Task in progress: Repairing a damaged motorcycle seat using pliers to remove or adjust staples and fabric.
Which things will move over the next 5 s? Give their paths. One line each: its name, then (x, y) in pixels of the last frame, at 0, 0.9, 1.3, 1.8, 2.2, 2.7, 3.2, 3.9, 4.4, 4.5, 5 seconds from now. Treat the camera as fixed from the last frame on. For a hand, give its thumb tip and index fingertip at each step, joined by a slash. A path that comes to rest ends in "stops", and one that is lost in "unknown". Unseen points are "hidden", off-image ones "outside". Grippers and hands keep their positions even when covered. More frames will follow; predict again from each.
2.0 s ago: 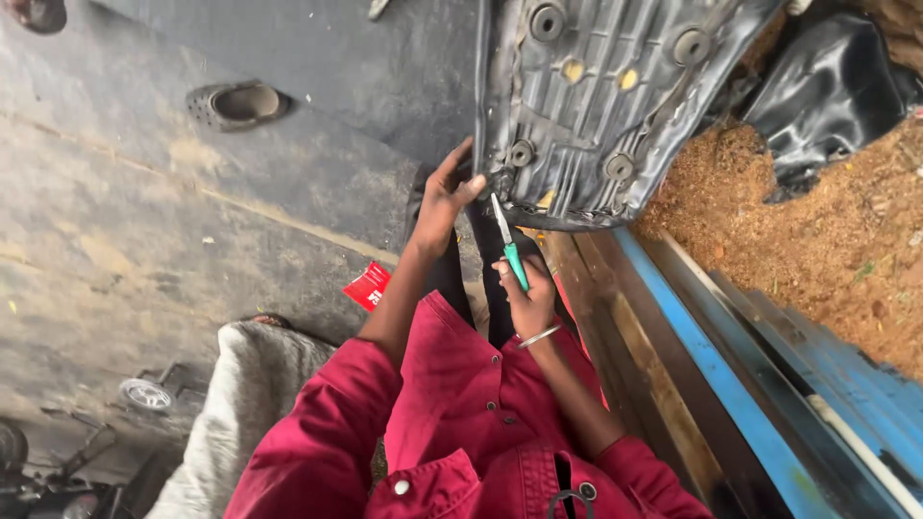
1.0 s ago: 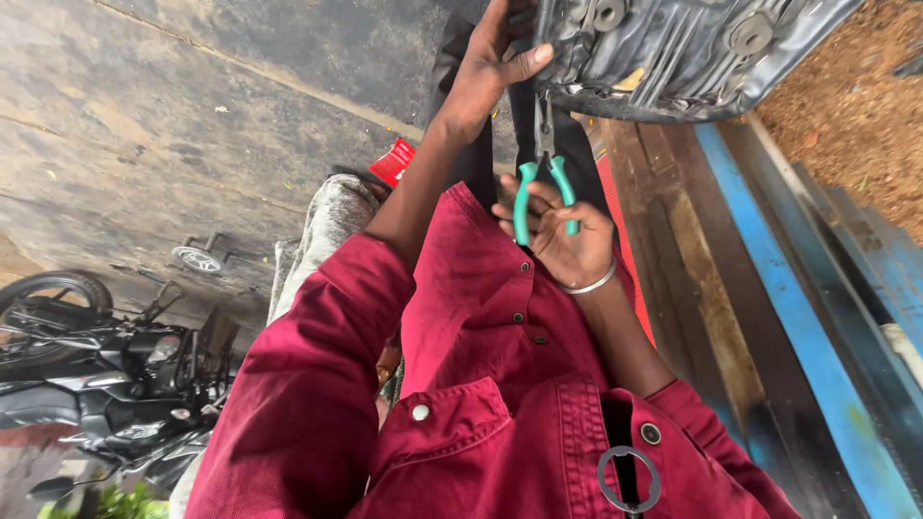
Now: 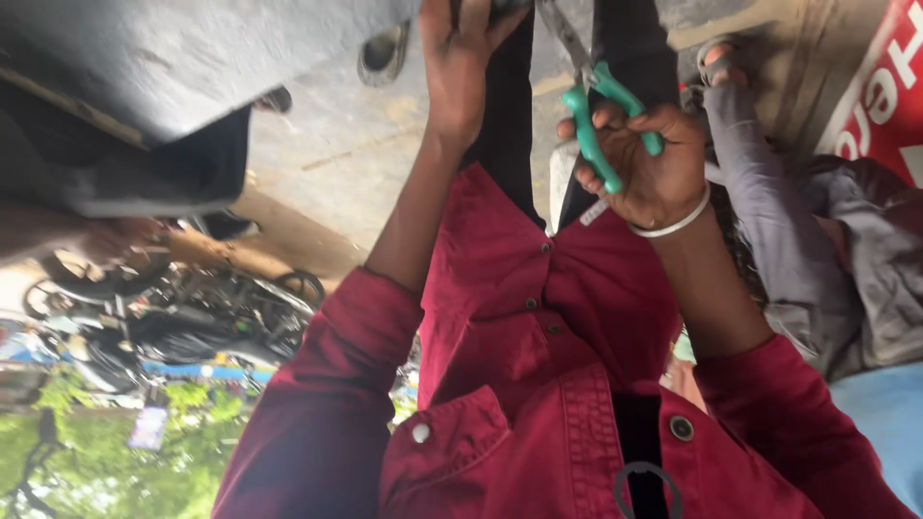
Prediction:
green-handled needle-nose pliers: (590, 84) (575, 113) (585, 83) (589, 73) (608, 43) (570, 57) (536, 55) (551, 68) (541, 71) (548, 83) (650, 54)
black and blue motorcycle seat: outside (503, 3) hidden hidden hidden outside outside outside outside outside outside
left hand: outside outside outside outside (486, 6)/(495, 12) outside outside outside outside outside outside
right hand: (642, 121)/(602, 132) (593, 151)/(570, 161) (591, 134)/(579, 105) (598, 117)/(582, 100) (609, 71)/(607, 69) (554, 69)/(560, 83) (523, 58)/(523, 61) (541, 80)/(542, 63) (537, 88)/(526, 112) (556, 111)/(536, 143) (630, 91)/(630, 71)

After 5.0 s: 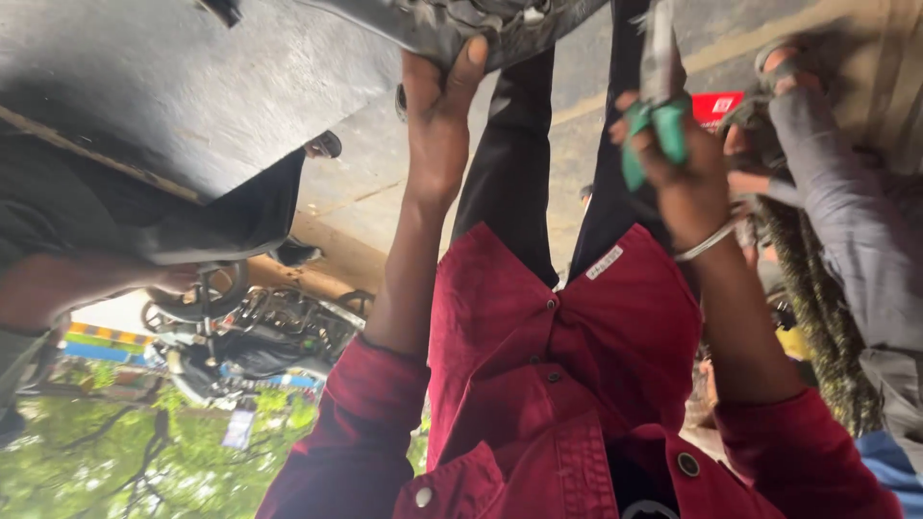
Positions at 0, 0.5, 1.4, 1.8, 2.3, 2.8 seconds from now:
green-handled needle-nose pliers: (659, 98) (585, 114) (589, 93) outside outside outside
black and blue motorcycle seat: (469, 20) (501, 33) (472, 18) (485, 5) outside outside
left hand: (478, 51)/(458, 7) (483, 44)/(461, 17) (489, 33)/(481, 10) (494, 41)/(466, 1) (500, 32)/outside (411, 129)/(362, 105)
right hand: (638, 142)/(638, 118) (575, 148)/(564, 118) (560, 85)/(551, 74) (768, 40)/(763, 7) outside outside

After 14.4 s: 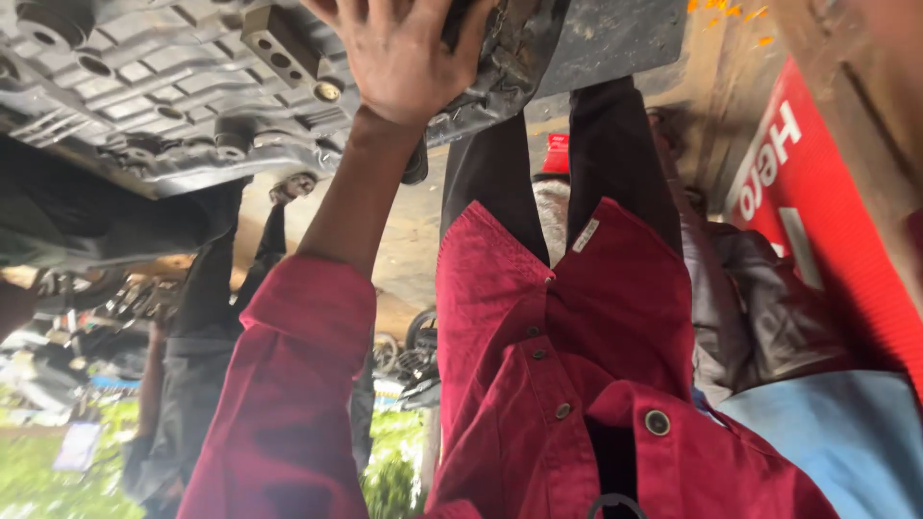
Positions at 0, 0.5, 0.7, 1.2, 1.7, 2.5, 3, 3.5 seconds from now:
black and blue motorcycle seat: hidden (278, 24) outside (394, 150) outside outside outside outside

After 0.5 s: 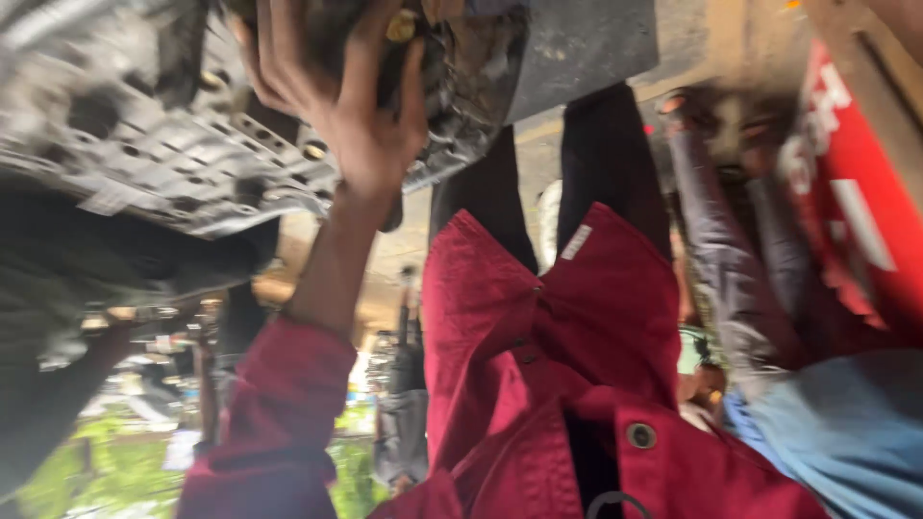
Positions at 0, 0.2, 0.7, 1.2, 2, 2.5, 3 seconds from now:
green-handled needle-nose pliers: hidden hidden (661, 91) hidden outside hidden hidden
black and blue motorcycle seat: (252, 115) (249, 87) (361, 217) outside outside outside outside
left hand: (422, 55)/(394, 8) (461, 9)/outside (463, 89)/(404, 6) outside outside outside outside

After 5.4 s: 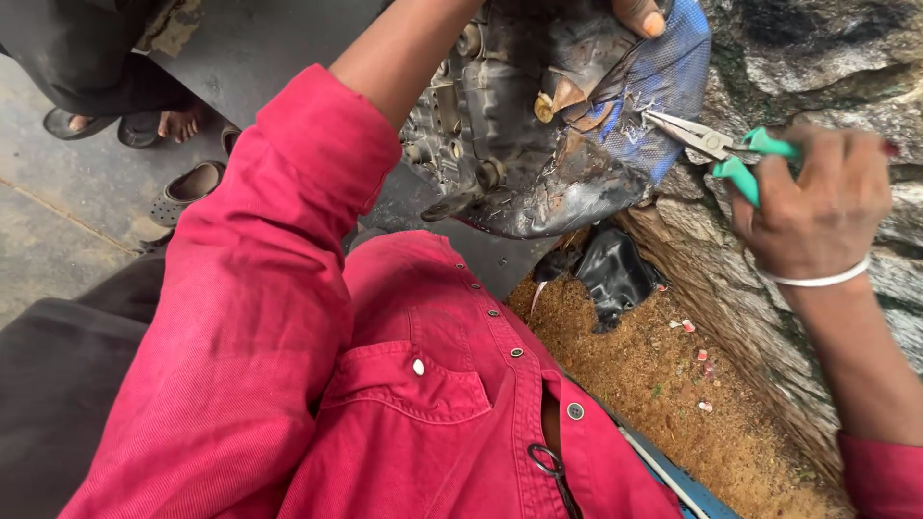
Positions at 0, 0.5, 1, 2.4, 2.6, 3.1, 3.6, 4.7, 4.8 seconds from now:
green-handled needle-nose pliers: (728, 148) (717, 191) (721, 227) (690, 195) (680, 213) (652, 213) (655, 268) (639, 189) (640, 190)
black and blue motorcycle seat: hidden hidden (562, 128) (576, 115) (586, 127) (525, 159) (484, 180) (519, 135) (521, 139)
right hand: (742, 173)/(779, 180) (689, 194)/(670, 212) (725, 262)/(693, 261) (728, 205)/(709, 248) (699, 231)/(690, 265) (655, 245)/(662, 270) (671, 306)/(686, 320) (634, 224)/(625, 213) (639, 228)/(621, 223)

